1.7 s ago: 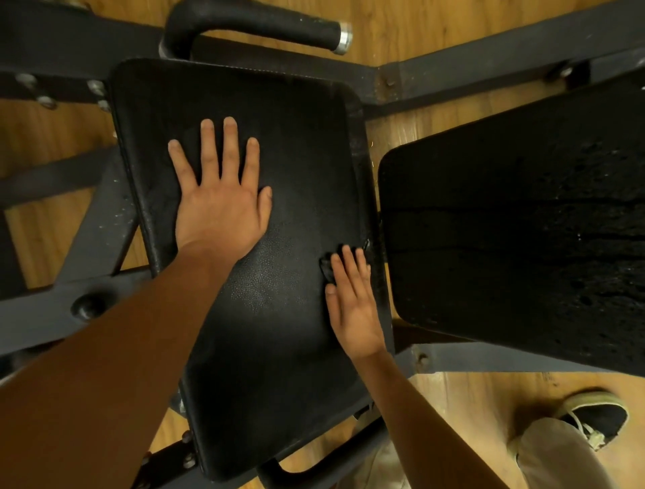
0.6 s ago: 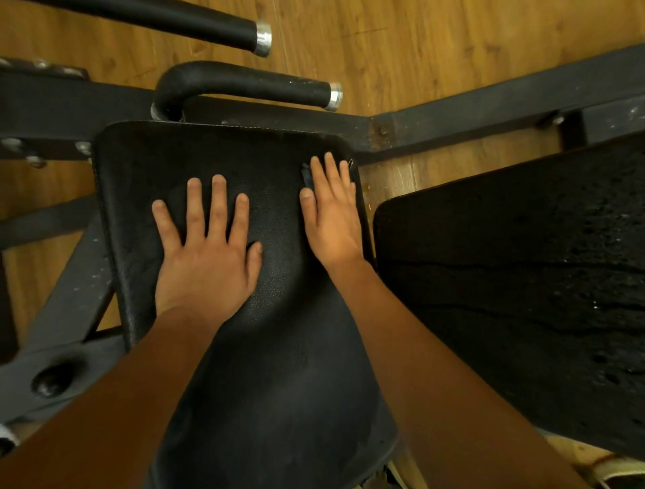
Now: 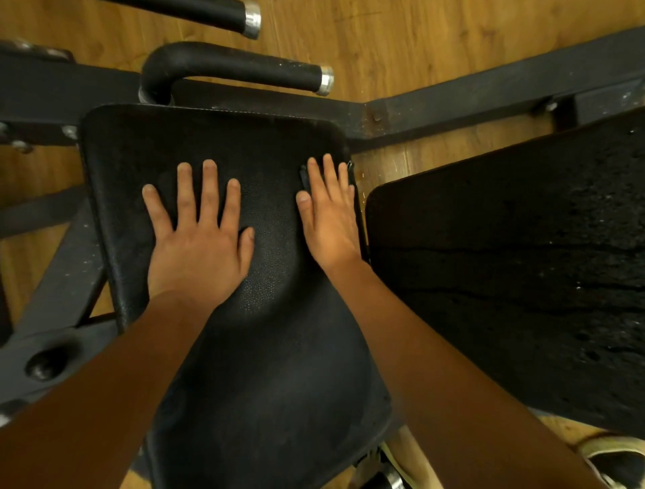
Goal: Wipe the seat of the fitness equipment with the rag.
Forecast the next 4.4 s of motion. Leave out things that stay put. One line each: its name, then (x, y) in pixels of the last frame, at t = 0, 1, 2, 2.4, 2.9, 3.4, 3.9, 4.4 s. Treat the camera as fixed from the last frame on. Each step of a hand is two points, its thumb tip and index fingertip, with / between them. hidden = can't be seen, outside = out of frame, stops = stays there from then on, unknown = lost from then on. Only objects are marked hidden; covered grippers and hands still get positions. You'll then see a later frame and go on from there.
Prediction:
small black rag: (324, 178) (333, 243) (345, 286) (350, 315) (357, 347) (365, 368) (364, 366) (327, 334)
right hand: (305, 188)/(316, 159) (312, 262)/(322, 229) (327, 303)/(336, 270) (334, 331)/(343, 297) (342, 357)/(351, 324) (353, 381)/(363, 349) (355, 377)/(367, 350) (314, 351)/(319, 318)

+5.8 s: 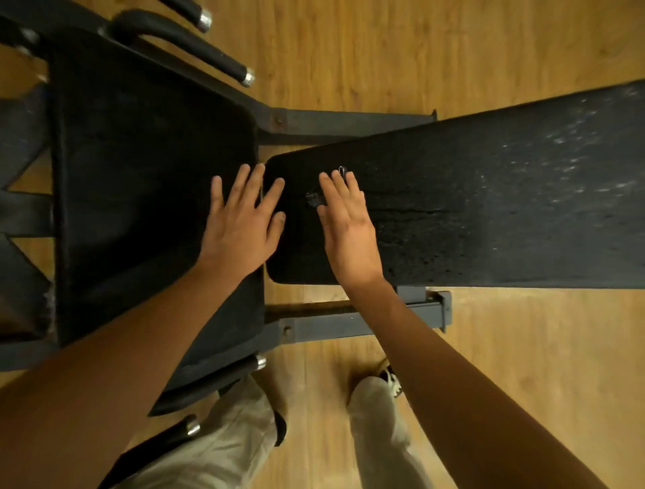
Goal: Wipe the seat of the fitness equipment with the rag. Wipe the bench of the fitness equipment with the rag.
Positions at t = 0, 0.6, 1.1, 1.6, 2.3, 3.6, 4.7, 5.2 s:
small black rag: (328, 194) outside outside outside outside outside outside outside
left hand: (282, 213)/(278, 176) outside/(633, 208) outside outside outside outside outside outside
right hand: (328, 207)/(330, 175) outside outside outside outside outside outside outside

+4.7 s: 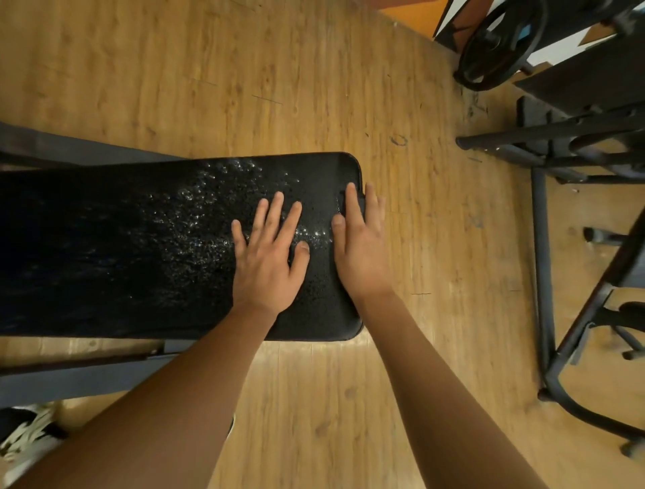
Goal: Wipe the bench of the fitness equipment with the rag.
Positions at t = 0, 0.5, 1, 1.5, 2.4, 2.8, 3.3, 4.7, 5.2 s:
small black rag: (354, 209) (355, 252) (355, 276) (348, 161) (349, 192) (348, 179) (349, 195) (351, 296) (348, 181)
left hand: (299, 241)/(293, 205) (296, 239)/(291, 203) (297, 240)/(291, 204) (296, 240)/(291, 203) (289, 242)/(275, 208) stops
right hand: (340, 216)/(352, 187) (331, 254)/(348, 225) (332, 282)/(347, 250) (332, 157)/(340, 141) (330, 201)/(344, 171) (327, 190)/(345, 161) (326, 203)/(342, 174) (326, 312)/(338, 276) (330, 184)/(341, 158)

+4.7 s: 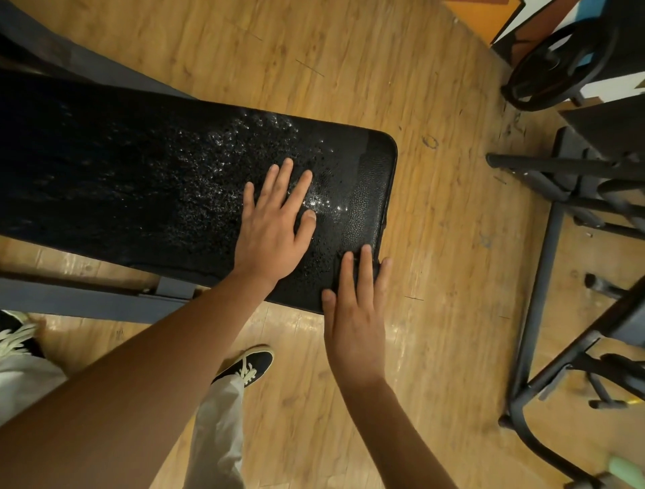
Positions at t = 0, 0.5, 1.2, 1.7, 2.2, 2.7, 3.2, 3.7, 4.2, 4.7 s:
small black rag: (359, 277) (383, 163) (379, 153) (379, 172) (375, 179) (372, 194) (368, 218) (367, 234) (366, 233) (360, 261)
right hand: (331, 287)/(350, 256) (364, 161)/(380, 139) (357, 147)/(374, 124) (349, 167)/(366, 139) (349, 177)/(366, 149) (344, 192)/(363, 162) (341, 213)/(362, 183) (337, 230)/(358, 199) (340, 229)/(358, 201) (332, 260)/(351, 230)

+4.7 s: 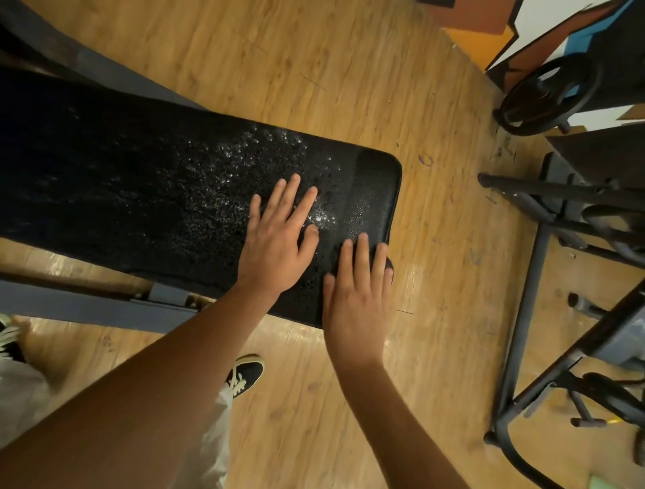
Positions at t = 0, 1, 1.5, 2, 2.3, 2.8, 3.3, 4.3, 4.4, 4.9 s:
small black rag: (363, 277) (379, 201) (379, 196) (379, 192) (373, 192) (370, 208) (362, 252) (345, 291) (345, 287) (348, 277)
left hand: (308, 225)/(309, 187) (308, 224)/(308, 188) (307, 223)/(308, 189) (305, 223)/(307, 190) (303, 224)/(306, 190) (302, 225)/(305, 191) (302, 224)/(304, 191) (282, 223)/(300, 190) (282, 223)/(300, 190) (280, 221)/(291, 185)
right hand: (336, 275)/(355, 246) (350, 194)/(363, 165) (354, 189)/(366, 159) (352, 182)/(367, 155) (348, 177)/(361, 149) (344, 193)/(358, 165) (334, 241)/(351, 212) (313, 279)/(340, 249) (314, 269)/(339, 240) (326, 256)/(345, 231)

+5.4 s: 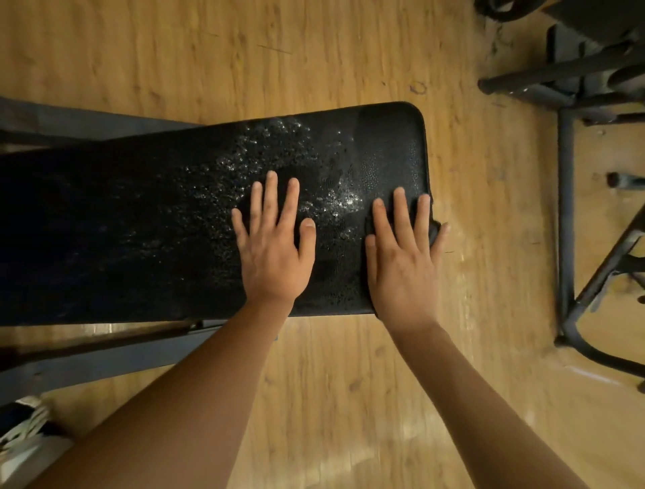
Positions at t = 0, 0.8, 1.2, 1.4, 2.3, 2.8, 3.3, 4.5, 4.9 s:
small black rag: (403, 247) (396, 238) (388, 189) (392, 238) (380, 138) (394, 267) (380, 275) (379, 249) (372, 213)
right hand: (375, 232)/(383, 198) (371, 231)/(383, 197) (365, 173)/(378, 140) (357, 231)/(365, 196) (343, 125)/(351, 96) (360, 262)/(369, 225) (349, 276)/(356, 239) (347, 245)/(360, 210) (342, 214)/(356, 178)

